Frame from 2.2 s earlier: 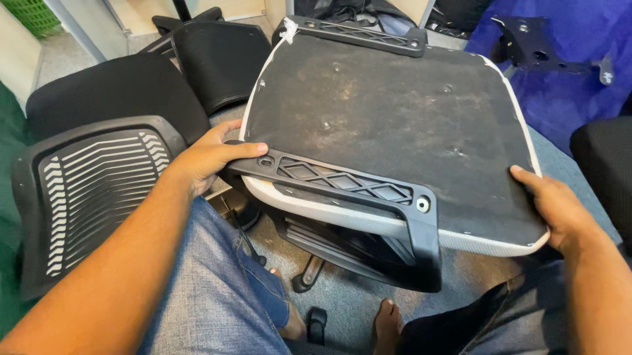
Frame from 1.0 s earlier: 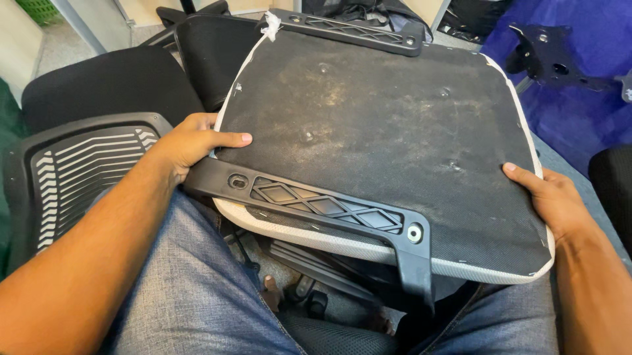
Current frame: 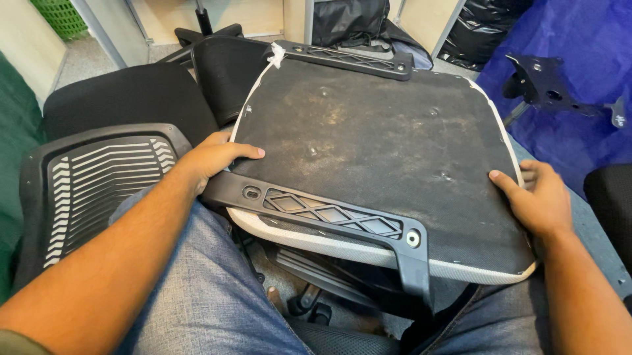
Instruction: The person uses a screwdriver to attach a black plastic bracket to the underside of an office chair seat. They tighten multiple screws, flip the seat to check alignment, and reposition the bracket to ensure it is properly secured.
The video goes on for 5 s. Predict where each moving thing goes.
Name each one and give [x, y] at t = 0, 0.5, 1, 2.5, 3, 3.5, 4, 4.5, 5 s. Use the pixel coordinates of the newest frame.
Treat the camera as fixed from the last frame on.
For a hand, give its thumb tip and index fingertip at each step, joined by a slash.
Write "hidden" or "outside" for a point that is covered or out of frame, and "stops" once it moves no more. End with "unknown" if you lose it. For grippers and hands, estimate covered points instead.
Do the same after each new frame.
black plastic armrest bracket: [331, 215] [330, 221] [332, 228] [321, 223] [324, 221] [324, 222] [324, 227] stops
left hand: [259, 154]/[259, 144] [234, 151]/[229, 141] [283, 199]/[273, 177] [364, 257]/[374, 222] [366, 258]/[380, 220] [366, 260]/[380, 223] [366, 263]/[380, 225] [371, 263]/[381, 224] [374, 263]/[381, 224]
right hand: [494, 175]/[519, 165] [397, 257]/[395, 203] [410, 328]/[420, 229] [401, 300]/[422, 234] [399, 298]/[422, 233] [400, 298]/[421, 233] [404, 300]/[421, 235] stops

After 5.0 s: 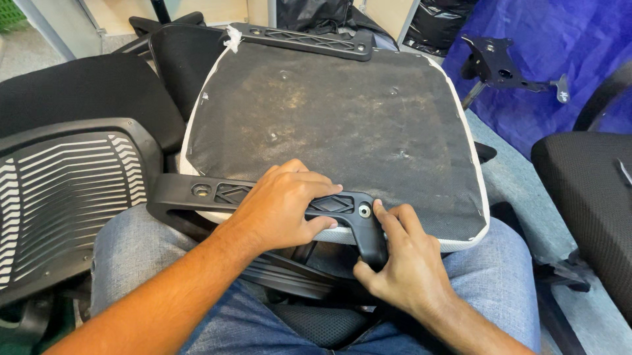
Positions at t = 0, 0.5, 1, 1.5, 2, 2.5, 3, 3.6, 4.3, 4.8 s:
black plastic armrest bracket: [281, 199] [279, 199] [274, 205] [274, 208] [278, 209] [288, 212] [290, 210] [291, 211] [287, 212] [283, 210]
black mesh office chair with armrests: [592, 197] [592, 197] outside outside outside outside outside stops
left hand: [331, 228]/[337, 191] [342, 233]/[351, 195] [337, 234]/[349, 195] [342, 235]/[349, 193] [347, 238]/[351, 193] [356, 239]/[360, 193] [357, 238]/[359, 195] [357, 239]/[359, 194] [351, 238]/[357, 196] [356, 225]/[356, 197]
right hand: [362, 263]/[376, 199] [373, 233]/[383, 202] [557, 221]/[592, 192] [584, 251]/[602, 202] [589, 299]/[603, 230] [566, 299]/[578, 232] outside outside outside outside

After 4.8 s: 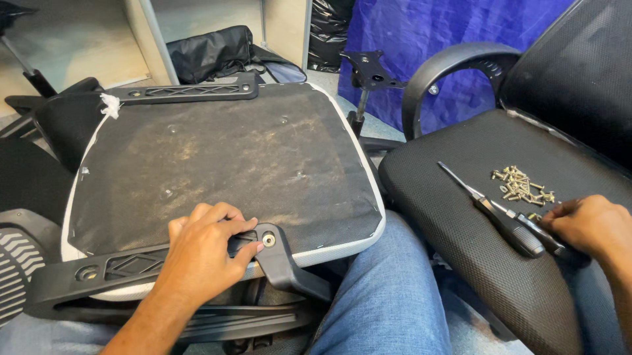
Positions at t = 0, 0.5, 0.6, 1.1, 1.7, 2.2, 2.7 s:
brass-colored screw: [539, 219] [493, 195] [482, 190] [423, 159] [273, 225] [262, 239] [263, 238]
right hand: [545, 221]/[559, 218] [545, 218]/[559, 219] [546, 207]/[559, 211] [431, 150]/[428, 147] [275, 220]/[273, 217] [262, 241]/[257, 237] [263, 243]/[261, 239]

